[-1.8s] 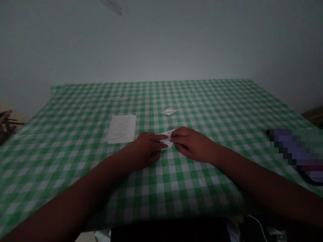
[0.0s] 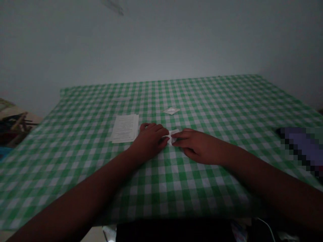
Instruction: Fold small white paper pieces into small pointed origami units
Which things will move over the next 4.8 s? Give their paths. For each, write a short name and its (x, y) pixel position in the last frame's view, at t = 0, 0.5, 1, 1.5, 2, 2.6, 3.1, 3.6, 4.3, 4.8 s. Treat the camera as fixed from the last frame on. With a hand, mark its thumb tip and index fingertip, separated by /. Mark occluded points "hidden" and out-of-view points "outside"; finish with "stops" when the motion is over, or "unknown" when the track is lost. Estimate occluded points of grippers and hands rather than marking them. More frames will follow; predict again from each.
left hand: (167, 139)/(168, 137) (166, 144)/(167, 140) (166, 144)/(168, 139) (168, 146)/(169, 144) (167, 144)/(169, 143) (167, 142)/(167, 139) (168, 143)/(168, 139) (167, 143)/(167, 139) (167, 143)/(167, 140) (163, 138)/(163, 138)

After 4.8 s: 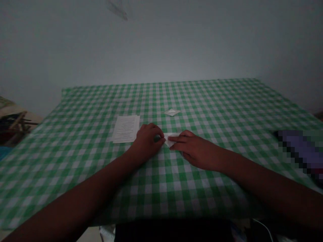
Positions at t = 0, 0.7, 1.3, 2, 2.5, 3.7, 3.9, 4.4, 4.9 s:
folded white printed paper: (169, 140) (170, 140) (168, 139) (168, 139) (167, 138) (174, 146) (174, 147) (171, 148) (171, 148)
left hand: (164, 139)/(164, 138) (164, 145)/(166, 144) (161, 140)/(163, 136) (166, 142)/(164, 138) (165, 143)/(163, 139) (167, 151)/(171, 152) (168, 148)/(171, 150) (163, 151)/(170, 148) (166, 155)/(171, 147)
right hand: (183, 150)/(171, 151) (184, 151)/(170, 151) (182, 151)/(170, 152) (183, 150)/(169, 152) (183, 151)/(170, 153) (188, 141)/(175, 139) (187, 143)/(172, 140) (182, 151)/(176, 151) (177, 154)/(175, 149)

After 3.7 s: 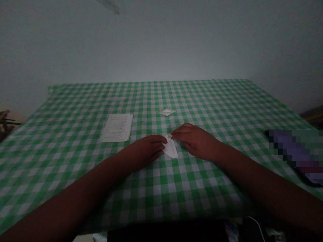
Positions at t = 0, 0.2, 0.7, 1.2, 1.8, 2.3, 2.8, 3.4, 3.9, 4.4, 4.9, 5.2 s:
folded white printed paper: (170, 147) (169, 148) (166, 149) (166, 149) (166, 148) (165, 147) (166, 145) (161, 142) stops
left hand: (162, 152)/(166, 153) (162, 149)/(166, 151) (158, 152)/(165, 149) (161, 156)/(166, 148) (161, 152)/(166, 150) (160, 148)/(164, 148) (161, 145)/(162, 147) (157, 140)/(160, 141) (155, 141)/(163, 136) stops
right hand: (183, 141)/(170, 140) (182, 143)/(167, 141) (177, 152)/(171, 152) (172, 156)/(170, 150) (171, 153)/(169, 152) (169, 147)/(170, 147) (168, 143)/(170, 141) (168, 152)/(159, 146) (170, 153)/(159, 146) (171, 155)/(159, 146) (174, 150)/(159, 144) (172, 150)/(158, 142)

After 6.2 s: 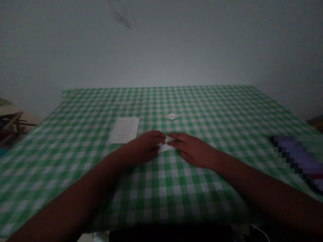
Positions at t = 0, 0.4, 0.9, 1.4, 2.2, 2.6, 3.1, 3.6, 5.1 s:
folded white printed paper: (166, 145) (168, 144) (168, 144) (169, 144) (170, 143) (170, 145) (170, 146) (167, 146) (172, 149)
left hand: (159, 149)/(167, 145) (163, 148)/(168, 142) (164, 148)/(169, 142) (163, 149)/(169, 147) (162, 151)/(169, 147) (165, 147)/(170, 145) (167, 145)/(171, 145) (162, 148)/(170, 146) (169, 151)/(174, 146)
right hand: (180, 150)/(167, 144) (181, 146)/(172, 140) (177, 152)/(169, 142) (177, 152)/(169, 142) (183, 146)/(177, 140) (180, 145)/(174, 141) (177, 149)/(168, 147) (174, 148)/(172, 146) (176, 149)/(176, 149)

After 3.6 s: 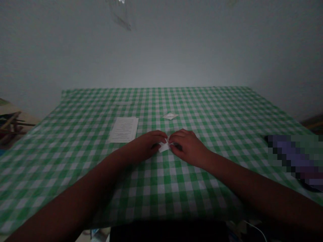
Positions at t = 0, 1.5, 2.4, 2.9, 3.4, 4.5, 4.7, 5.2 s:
folded white printed paper: (166, 145) (171, 148) (174, 146) (172, 147) (178, 131) (172, 151) (172, 151) (166, 145)
left hand: (160, 147)/(169, 145) (168, 150)/(173, 145) (168, 151)/(169, 148) (168, 151)/(170, 146) (165, 140)/(168, 134) (172, 163)/(171, 151) (173, 164)/(170, 151) (158, 150)/(166, 143)
right hand: (172, 147)/(170, 145) (174, 148)/(174, 148) (180, 136)/(178, 136) (176, 139)/(177, 138) (181, 137)/(177, 136) (176, 154)/(170, 147) (178, 151)/(169, 143) (179, 158)/(166, 140)

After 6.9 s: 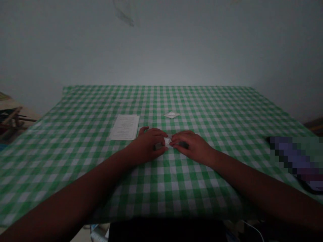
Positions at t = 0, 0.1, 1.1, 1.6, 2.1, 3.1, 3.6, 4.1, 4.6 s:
right hand: (174, 146)/(171, 145) (174, 145)/(172, 143) (173, 146)/(174, 147) (173, 146)/(171, 145) (175, 155)/(165, 148) (175, 159)/(164, 153) (176, 155)/(164, 148) (177, 154)/(166, 149) (180, 141)/(170, 138)

